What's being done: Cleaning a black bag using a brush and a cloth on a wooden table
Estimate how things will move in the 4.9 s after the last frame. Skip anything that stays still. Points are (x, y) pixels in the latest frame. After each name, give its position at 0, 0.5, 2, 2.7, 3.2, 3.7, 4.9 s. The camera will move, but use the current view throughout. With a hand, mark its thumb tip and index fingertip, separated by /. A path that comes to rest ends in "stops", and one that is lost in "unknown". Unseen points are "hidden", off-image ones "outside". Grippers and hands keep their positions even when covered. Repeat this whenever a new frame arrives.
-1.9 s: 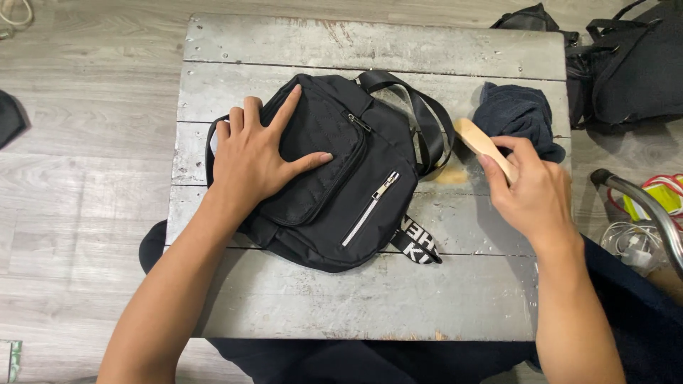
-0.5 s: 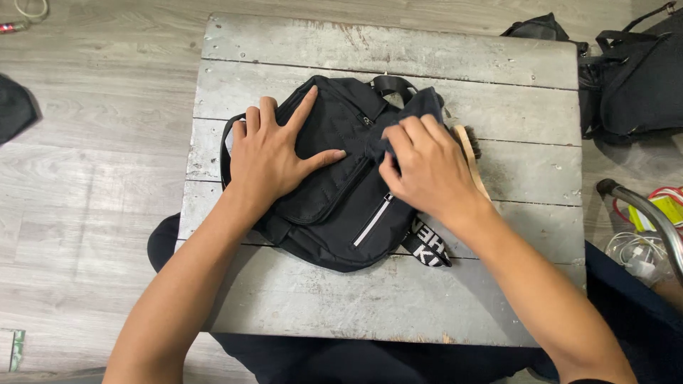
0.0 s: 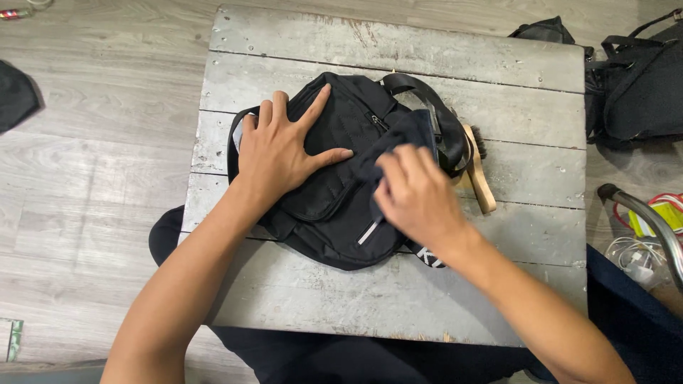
small black quilted backpack: (331, 172) (331, 174) (341, 171) (294, 166) (307, 185) (308, 184) (311, 193)
wooden-handled brush: (477, 171) (477, 171) (477, 171) (480, 152) (426, 170) (437, 171) (403, 213)
dark blue cloth: (400, 151) (420, 146) (546, 128) (550, 135) stops
left hand: (349, 154)/(326, 84) (350, 160)/(330, 90) (365, 191)/(373, 143) (354, 142)/(350, 89) (374, 154)/(366, 118) (372, 165)/(372, 117) (367, 155)/(370, 131)
right hand: (385, 176)/(381, 161) (420, 167)/(411, 162) (525, 124)/(532, 110) (486, 169)/(470, 178) (428, 192)/(424, 206) (444, 179)/(443, 189) (409, 220)/(423, 216)

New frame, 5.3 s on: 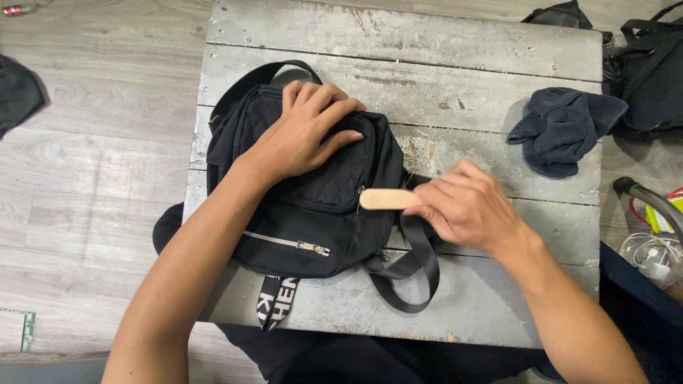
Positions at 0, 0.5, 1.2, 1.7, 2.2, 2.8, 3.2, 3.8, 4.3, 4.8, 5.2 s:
small black quilted backpack: (304, 183) (302, 180) (305, 185) (310, 190) (308, 190) (311, 206) (315, 209) (321, 216) (327, 217) (354, 216) (353, 216)
wooden-handled brush: (403, 199) (384, 237) (426, 152) (403, 175) (405, 182) (381, 183) (390, 166) (375, 214) (358, 255) (377, 210) (374, 207)
left hand: (360, 135)/(359, 108) (356, 129)/(354, 99) (363, 138)/(360, 113) (365, 151)/(369, 126) (362, 145)/(368, 125) (338, 126)/(337, 122) (344, 133)/(339, 126) (312, 127)/(271, 126) (320, 129)/(278, 128) (346, 126)/(310, 130) (335, 109)/(312, 131)
right hand: (406, 209)/(422, 207) (389, 249)/(406, 247) (424, 168)/(443, 177) (401, 188)/(423, 193) (404, 197)/(427, 197) (399, 196)/(382, 174) (402, 186)/(388, 154) (390, 229)/(373, 209) (370, 263)/(352, 245) (393, 219)/(375, 200) (390, 218)/(376, 199)

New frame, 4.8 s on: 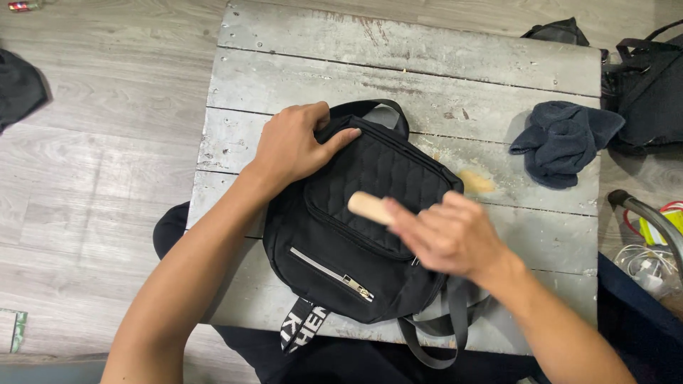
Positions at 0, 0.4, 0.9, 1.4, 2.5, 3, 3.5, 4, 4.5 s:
wooden-handled brush: (386, 214) (383, 212) (405, 160) (342, 200) (343, 226) (385, 186) (396, 195) (365, 252) (409, 192)
left hand: (356, 133)/(320, 135) (346, 115)/(322, 136) (347, 118)/(326, 138) (337, 111)/(322, 137) (336, 112)/(322, 137) (337, 112)/(321, 137) (355, 138)/(324, 138) stops
right hand: (401, 224)/(384, 205) (398, 223)/(385, 204) (412, 174)/(406, 150) (352, 211)/(333, 181) (350, 236)/(334, 209) (396, 202)/(382, 171) (406, 213)/(393, 180) (376, 263)/(359, 237) (424, 205)/(413, 182)

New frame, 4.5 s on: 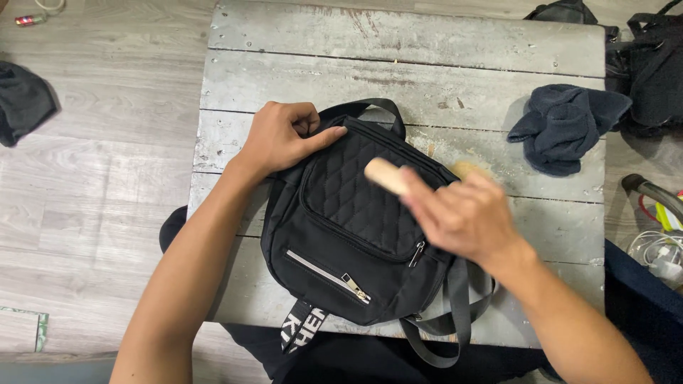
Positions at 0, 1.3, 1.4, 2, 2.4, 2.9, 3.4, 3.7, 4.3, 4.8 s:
small black quilted backpack: (357, 220) (344, 208) (345, 208) (350, 213) stops
wooden-handled brush: (400, 186) (397, 201) (378, 234) (406, 163) (355, 146) (319, 216) (374, 164) (369, 206) (387, 245) (495, 149)
left hand: (342, 131)/(310, 134) (320, 116)/(295, 110) (321, 118)/(297, 111) (325, 124)/(311, 115) (307, 110)/(309, 115) (304, 110)/(308, 114) (330, 124)/(309, 116) (329, 124)/(308, 116) (330, 126)/(311, 117) (327, 120)/(305, 119)
right hand: (416, 198)/(403, 175) (412, 212)/(395, 192) (388, 244)/(370, 224) (413, 183)/(406, 154) (363, 162)/(349, 133) (328, 226)/(303, 198) (385, 179)/(370, 145) (383, 217)/(363, 194) (402, 256)/(380, 232) (506, 168)/(509, 136)

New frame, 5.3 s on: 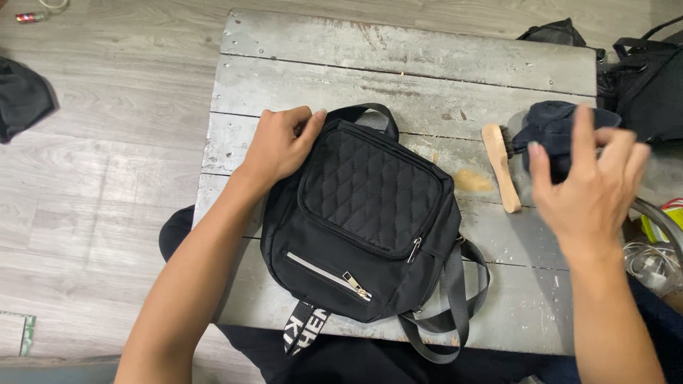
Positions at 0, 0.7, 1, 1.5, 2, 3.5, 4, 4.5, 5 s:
small black quilted backpack: (359, 220) (357, 220) (359, 221) (359, 220) (359, 219) (364, 222) (377, 221) (376, 208) (328, 107)
wooden-handled brush: (502, 167) (502, 167) (502, 167) (502, 167) (502, 167) (502, 167) (502, 167) (502, 163) (518, 135)
dark blue cloth: (560, 133) (349, 126) (337, 160) (380, 130) (375, 168) (396, 149) (582, 112) (550, 117) (550, 117)
left hand: (322, 113)/(293, 138) (317, 117)/(307, 138) (316, 116)/(309, 135) (319, 110)/(308, 134) (325, 111)/(311, 133) (328, 115)/(315, 137) (414, 239)/(416, 195) (360, 295)/(377, 270) (192, 80)/(177, 149)
right hand: (536, 144)/(580, 105) (328, 149)/(317, 126) (340, 204)/(332, 192) (385, 164)/(377, 152) (352, 222)/(347, 212) (385, 194)/(383, 186) (617, 109)/(642, 93) (477, 178)/(517, 178) (519, 145)/(531, 153)

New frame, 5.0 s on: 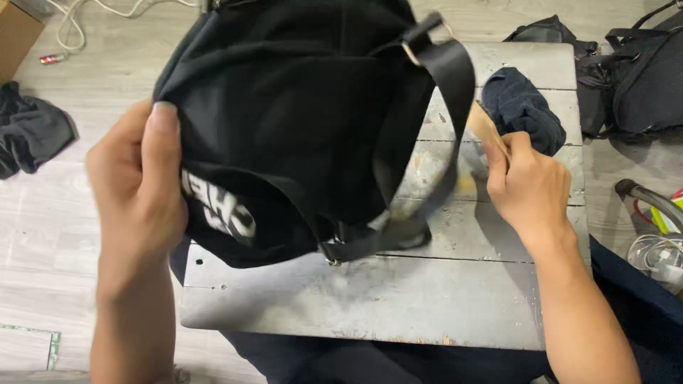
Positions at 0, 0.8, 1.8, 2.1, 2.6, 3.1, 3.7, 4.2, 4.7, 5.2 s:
small black quilted backpack: (293, 123) (330, 176) (356, 171) (403, 158) (384, 170) (358, 198) (382, 198) (387, 203) stops
wooden-handled brush: (491, 137) (470, 151) (468, 155) (494, 139) (449, 143) (422, 153) (348, 228) (353, 189) (408, 129) (365, 158)
left hand: (161, 109)/(151, 167) (383, 197)/(379, 181) (344, 269)/(348, 246) (271, 310)/(288, 283) (350, 140)/(349, 108) (332, 148)/(338, 131) (321, 140)/(337, 123) stops
right hand: (492, 145)/(506, 153) (434, 178)/(470, 182) (437, 171)/(468, 198) (488, 164)/(518, 178) (453, 159)/(463, 161) (428, 172)/(429, 137) (360, 241)/(341, 221) (368, 201)/(352, 182) (412, 142)/(410, 114) (382, 178)/(366, 150)

